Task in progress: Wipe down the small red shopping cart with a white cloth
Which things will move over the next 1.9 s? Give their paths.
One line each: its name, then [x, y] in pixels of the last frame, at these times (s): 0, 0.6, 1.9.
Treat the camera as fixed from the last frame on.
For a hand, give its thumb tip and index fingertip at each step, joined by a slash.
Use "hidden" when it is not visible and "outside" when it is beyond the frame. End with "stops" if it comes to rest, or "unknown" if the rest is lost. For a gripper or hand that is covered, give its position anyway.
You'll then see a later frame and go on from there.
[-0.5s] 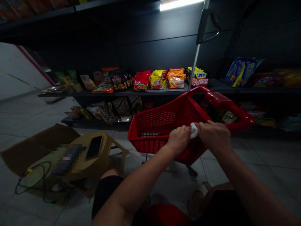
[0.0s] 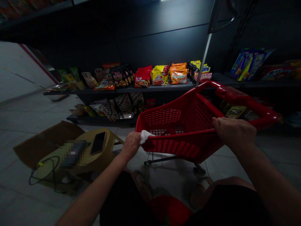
white cloth: [145, 136] [182, 141] [152, 128]
left hand: [142, 139]/[146, 136] [177, 152]/[184, 150] [160, 133]/[156, 122]
right hand: [214, 121]/[221, 126] [210, 121]/[215, 127] [192, 125]/[202, 128]

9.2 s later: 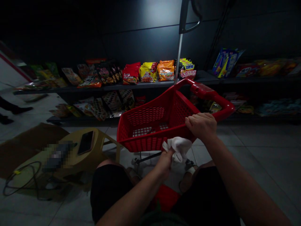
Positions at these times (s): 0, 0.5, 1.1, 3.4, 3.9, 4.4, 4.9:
small red shopping cart: [165, 121] [163, 123] [163, 123] [161, 120] [158, 120] [158, 119] [158, 121]
white cloth: hidden [194, 127] [131, 145] [200, 123] [188, 140] [191, 137] [197, 106]
right hand: [187, 119]/[192, 124] [192, 115]/[195, 121] [188, 114]/[193, 119] [194, 130]/[194, 126] [185, 141]/[185, 134] [185, 138]/[180, 133] [186, 113]/[185, 106]

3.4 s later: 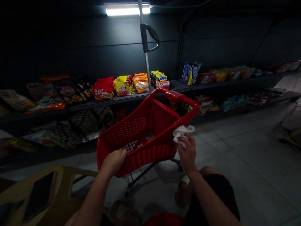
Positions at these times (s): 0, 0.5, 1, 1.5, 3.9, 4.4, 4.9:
small red shopping cart: [143, 137] [140, 138] [140, 136] [140, 139] hidden [150, 143] [146, 144]
white cloth: [182, 134] [175, 152] [177, 149] [176, 117] [173, 114] [176, 119] [171, 131]
right hand: [178, 142]/[177, 137] [172, 154]/[171, 146] [171, 151]/[166, 147] [166, 126]/[164, 119] [173, 120]/[171, 119] [175, 124]/[176, 124] [171, 128]/[174, 131]

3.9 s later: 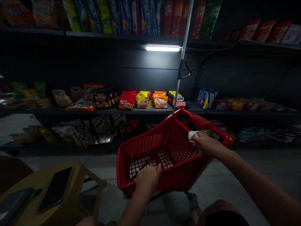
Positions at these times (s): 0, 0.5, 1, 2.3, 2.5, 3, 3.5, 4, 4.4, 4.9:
small red shopping cart: hidden [169, 160] [164, 161] [154, 158] [156, 159] [155, 160] [158, 158] [161, 148] [162, 153] [168, 149]
white cloth: [194, 136] [197, 142] [195, 153] [183, 134] [180, 124] [188, 125] [196, 157] [172, 155] [206, 136] [176, 147]
right hand: [193, 142]/[191, 141] [197, 147]/[197, 147] [197, 150]/[197, 153] [187, 140]/[184, 142] [181, 125]/[182, 128] [189, 125]/[188, 129] [205, 159]/[201, 169] [168, 167]/[161, 160] [202, 145]/[199, 141] [178, 155]/[173, 151]

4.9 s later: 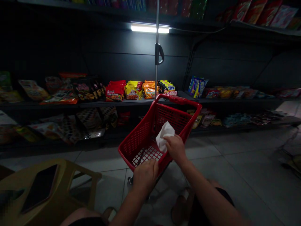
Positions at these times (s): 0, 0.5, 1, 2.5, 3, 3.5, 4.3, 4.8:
small red shopping cart: [158, 138] [160, 141] [155, 141] [151, 138] [149, 140] [147, 139] [143, 145] [137, 146]
white cloth: [165, 136] [177, 133] [171, 135] [176, 145] [186, 137] [186, 142] [183, 126] [165, 136]
left hand: [156, 164]/[155, 168] [144, 150]/[145, 147] [136, 154]/[138, 149] [147, 154]/[148, 150] [144, 157]/[146, 153] [140, 157]/[144, 152] [126, 154]/[130, 152] [147, 148]/[144, 158]
right hand: [167, 143]/[163, 140] [176, 140]/[173, 138] [178, 141]/[173, 137] [169, 149]/[167, 144] [178, 137]/[175, 132] [182, 140]/[178, 134] [187, 132]/[185, 131] [179, 136]/[173, 139]

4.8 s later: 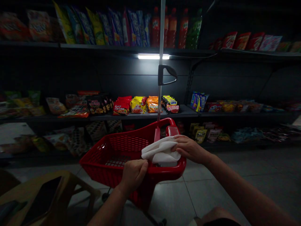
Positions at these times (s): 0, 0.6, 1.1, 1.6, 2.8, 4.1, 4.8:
small red shopping cart: [136, 160] [135, 159] [136, 153] [137, 153] [141, 163] [139, 166] [144, 167]
white cloth: [162, 151] [171, 131] [167, 135] [168, 135] [178, 133] [150, 138] [166, 142]
left hand: [145, 162]/[143, 173] [140, 159]/[138, 168] [156, 158]/[154, 170] [149, 165]/[145, 177] [129, 185]/[129, 201] [133, 168]/[140, 165] [165, 149]/[169, 143]
right hand: [176, 151]/[171, 154] [182, 131]/[181, 132] [166, 126]/[165, 130] [165, 130]/[164, 130] [182, 135]/[179, 133] [153, 136]/[150, 136] [146, 205]/[151, 208]

